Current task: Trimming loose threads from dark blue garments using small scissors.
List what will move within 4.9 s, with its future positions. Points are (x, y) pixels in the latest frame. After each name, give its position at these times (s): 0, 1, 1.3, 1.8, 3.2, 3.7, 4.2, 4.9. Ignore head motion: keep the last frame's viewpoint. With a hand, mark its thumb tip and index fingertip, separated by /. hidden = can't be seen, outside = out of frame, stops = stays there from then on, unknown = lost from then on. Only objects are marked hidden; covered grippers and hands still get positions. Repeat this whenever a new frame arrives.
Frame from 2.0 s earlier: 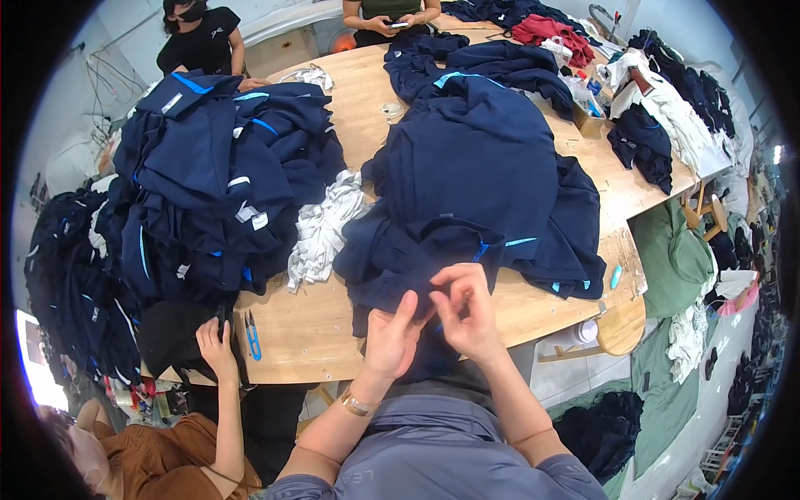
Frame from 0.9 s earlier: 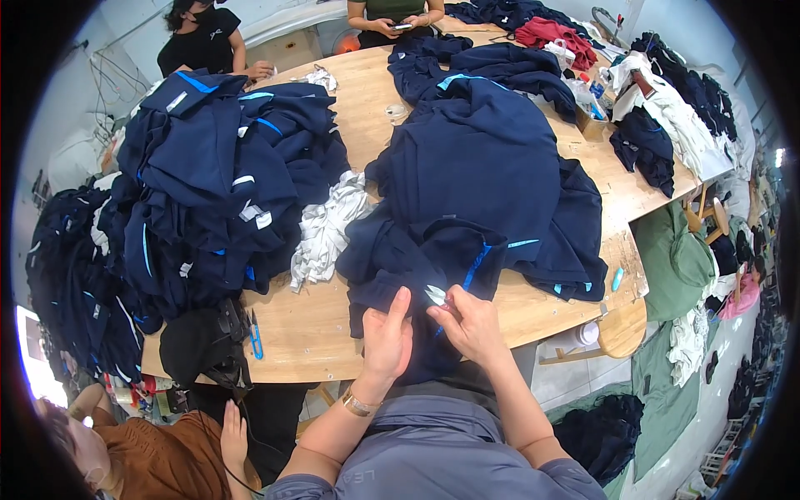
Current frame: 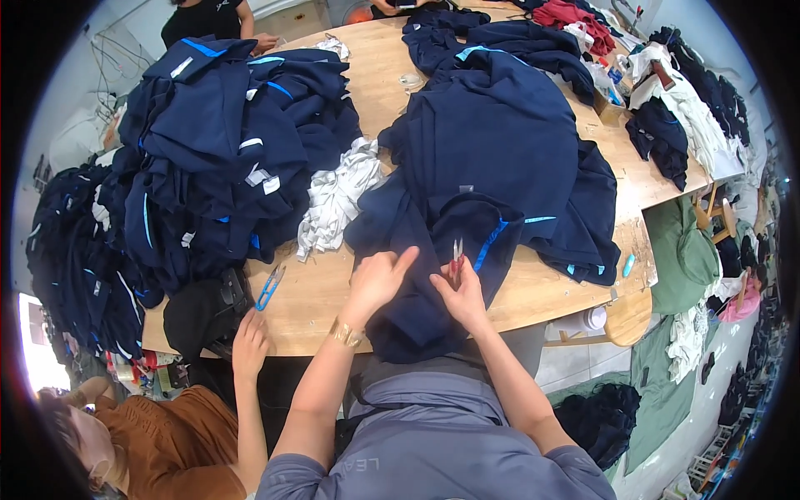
dark blue garment with blue trim: (425, 272) (432, 261) (432, 261) (430, 264) (443, 284) (445, 273) stops
red-handled thread snips: (455, 262) (458, 278) (456, 278) (475, 257) (500, 286) (472, 296) (462, 296) (462, 296)
left hand: (411, 252)/(393, 272) (407, 251)/(410, 269) (411, 253)/(412, 272) (442, 299)/(437, 313) (427, 327)/(423, 336) (419, 286)/(429, 291) (424, 286)/(443, 291) (422, 289)/(440, 293)
right hand: (431, 276)/(447, 272) (447, 285)/(470, 284) (445, 287)/(469, 286) (453, 271)/(471, 271) (470, 299)/(489, 287) (454, 310)/(473, 298) (451, 304)/(469, 307) (450, 304)/(472, 304)

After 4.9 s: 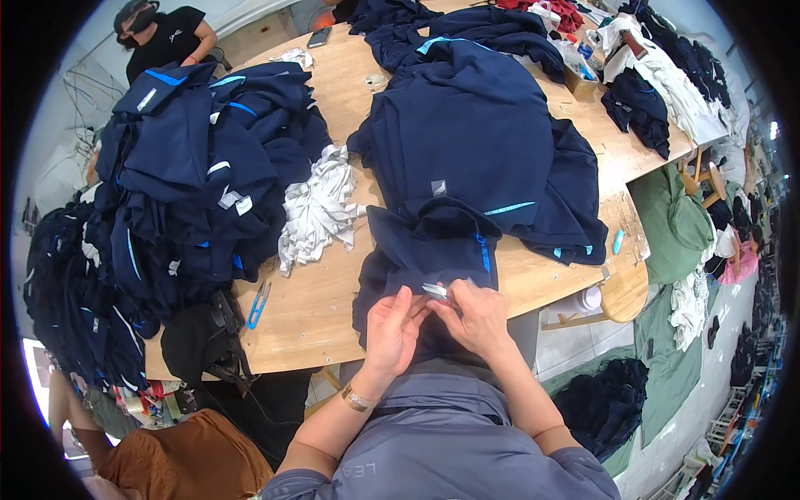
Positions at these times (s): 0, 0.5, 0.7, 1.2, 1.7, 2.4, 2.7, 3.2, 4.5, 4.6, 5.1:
dark blue garment with blue trim: (425, 271) (424, 272) (429, 271) (437, 277) (432, 279) (433, 285) stops
red-handled thread snips: (444, 294) (450, 288) (472, 274) (488, 240) (463, 271) (464, 281) (460, 280) (486, 253) (463, 278) stops
left hand: (401, 291)/(420, 293) (403, 293)/(427, 294) (423, 294)/(417, 282) (409, 265)/(409, 262) (406, 255)/(405, 254) (419, 254)/(417, 256) (421, 257)/(420, 259) (399, 247)/(407, 251) stops
right hand: (433, 303)/(455, 301) (429, 299)/(449, 287) (447, 280)/(454, 272) (458, 258)/(478, 258) (457, 281)/(480, 280) (455, 298)/(483, 287) (451, 295)/(481, 283) (459, 269)/(465, 266) (449, 288)/(480, 277) (451, 288)/(482, 277) (448, 289)/(476, 274)

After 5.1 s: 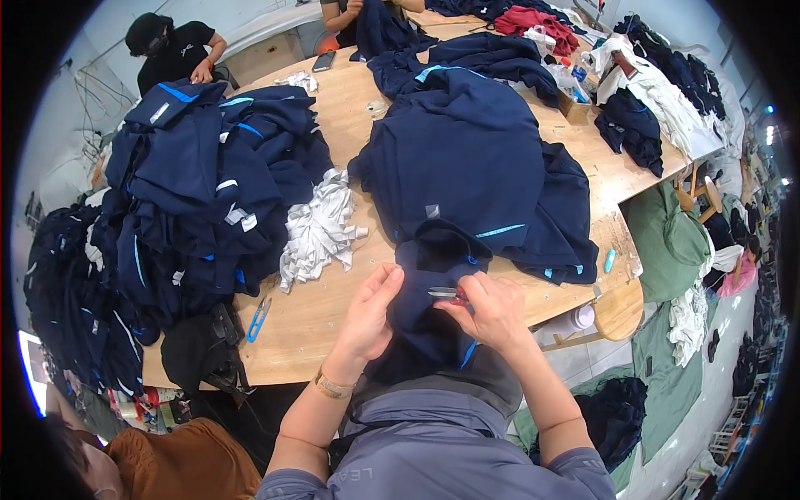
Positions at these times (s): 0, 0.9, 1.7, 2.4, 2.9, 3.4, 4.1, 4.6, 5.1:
red-handled thread snips: (451, 295) (454, 295) (449, 294) (451, 292) (452, 293) (451, 292) (455, 290) (466, 276) (462, 278)
left hand: (393, 269)/(404, 274) (402, 272)/(404, 274) (413, 276)/(416, 279) (410, 274)/(412, 275) (414, 276)/(416, 278) (414, 273)/(417, 278) (404, 258)/(402, 261) (397, 257)/(401, 264) (392, 256)/(400, 264)
right hand: (439, 307)/(466, 292) (441, 307)/(468, 293) (443, 302)/(473, 293) (441, 304)/(473, 291) (443, 302)/(474, 292) (441, 303)/(474, 293) (423, 290)/(445, 284) (442, 273)/(442, 268) (441, 272)/(445, 269)

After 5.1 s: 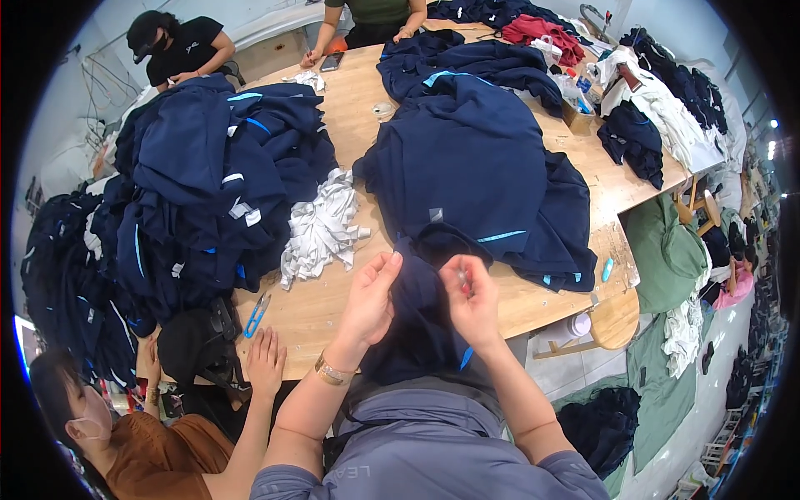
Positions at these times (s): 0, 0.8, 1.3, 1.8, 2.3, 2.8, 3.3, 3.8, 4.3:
dark blue garment with blue trim: (420, 305) (413, 302) (422, 303) (425, 297) (425, 298) (412, 295) stops
red-handled thread snips: (464, 280) (510, 300) (512, 311) (503, 255) (523, 251) (493, 301) (465, 289) (449, 299) (462, 292)
left hand: (395, 256)/(403, 265) (326, 290)/(329, 283) (369, 316)/(361, 304) (409, 224)/(406, 218) (424, 268)/(415, 279) (416, 277)/(425, 278) (422, 288)/(419, 279) (425, 293)/(422, 281) (411, 281)/(413, 283)
right hand: (443, 274)/(447, 271) (489, 294)/(492, 291) (496, 306)/(500, 307) (485, 253)/(491, 256) (504, 245)/(501, 243) (478, 297)/(470, 300) (456, 293)/(465, 297) (437, 305)/(458, 305) (444, 299)/(463, 298)

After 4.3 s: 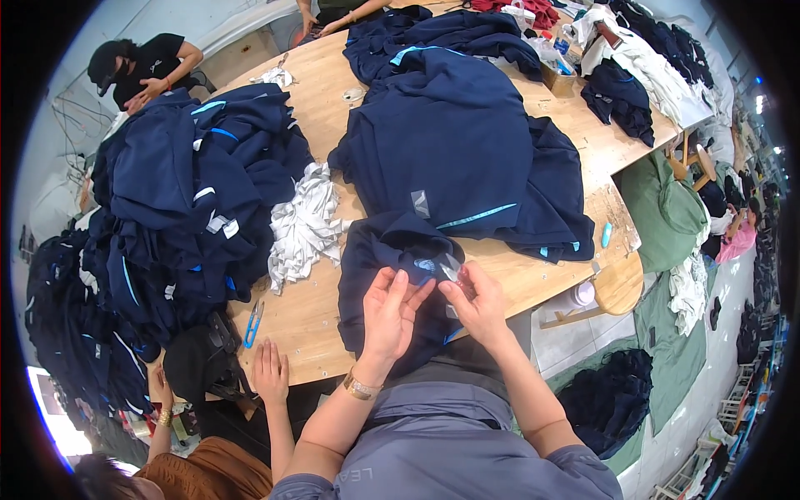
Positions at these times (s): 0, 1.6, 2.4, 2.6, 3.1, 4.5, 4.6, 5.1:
red-handled thread snips: (455, 278) (474, 254) (476, 243) (516, 242) (523, 259) (467, 284) (495, 265) (449, 302)
left hand: (400, 273)/(402, 274) (382, 271)/(399, 275) (402, 276)/(417, 275) (379, 275)/(394, 275) (396, 296)/(393, 302) (396, 291)/(394, 288) (392, 290)/(393, 289) (395, 286)/(398, 282)
right hand: (437, 287)/(457, 284) (444, 266)/(461, 264) (447, 257)/(465, 248) (487, 244)/(500, 247) (496, 264)/(510, 262) (438, 283)/(456, 283) (456, 276)/(476, 282) (438, 314)/(461, 309)

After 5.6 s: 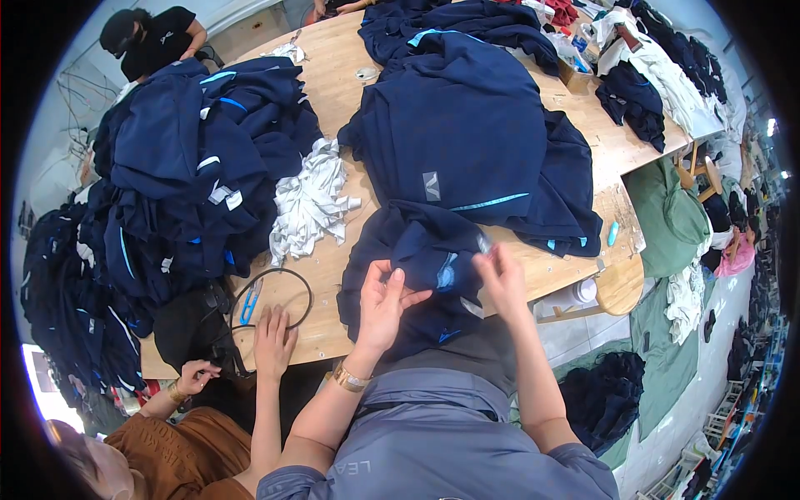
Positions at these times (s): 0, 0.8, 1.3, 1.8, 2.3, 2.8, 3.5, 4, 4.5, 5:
dark blue garment with blue trim: (415, 272) (419, 272) (425, 277) (424, 275) (426, 275) (426, 274) (425, 274) (426, 273) (428, 273) (438, 287)
red-handled thread snips: (489, 254) (540, 248) (491, 271) (476, 266) (483, 263) (479, 265) (474, 269) (473, 270) (492, 263) (519, 229)
left hand: (397, 270)/(400, 267) (444, 245)/(464, 255) (415, 250)/(428, 250) (415, 254)/(430, 252) (415, 254)/(434, 253) (414, 252)/(433, 252) (412, 254)/(430, 250) (412, 253)/(428, 257) (418, 253)/(434, 256) (454, 263)/(438, 229)
right hand: (472, 259)/(489, 262) (507, 251)/(523, 258) (473, 279)/(492, 278) (463, 276)/(488, 276) (469, 273)/(490, 273) unknown

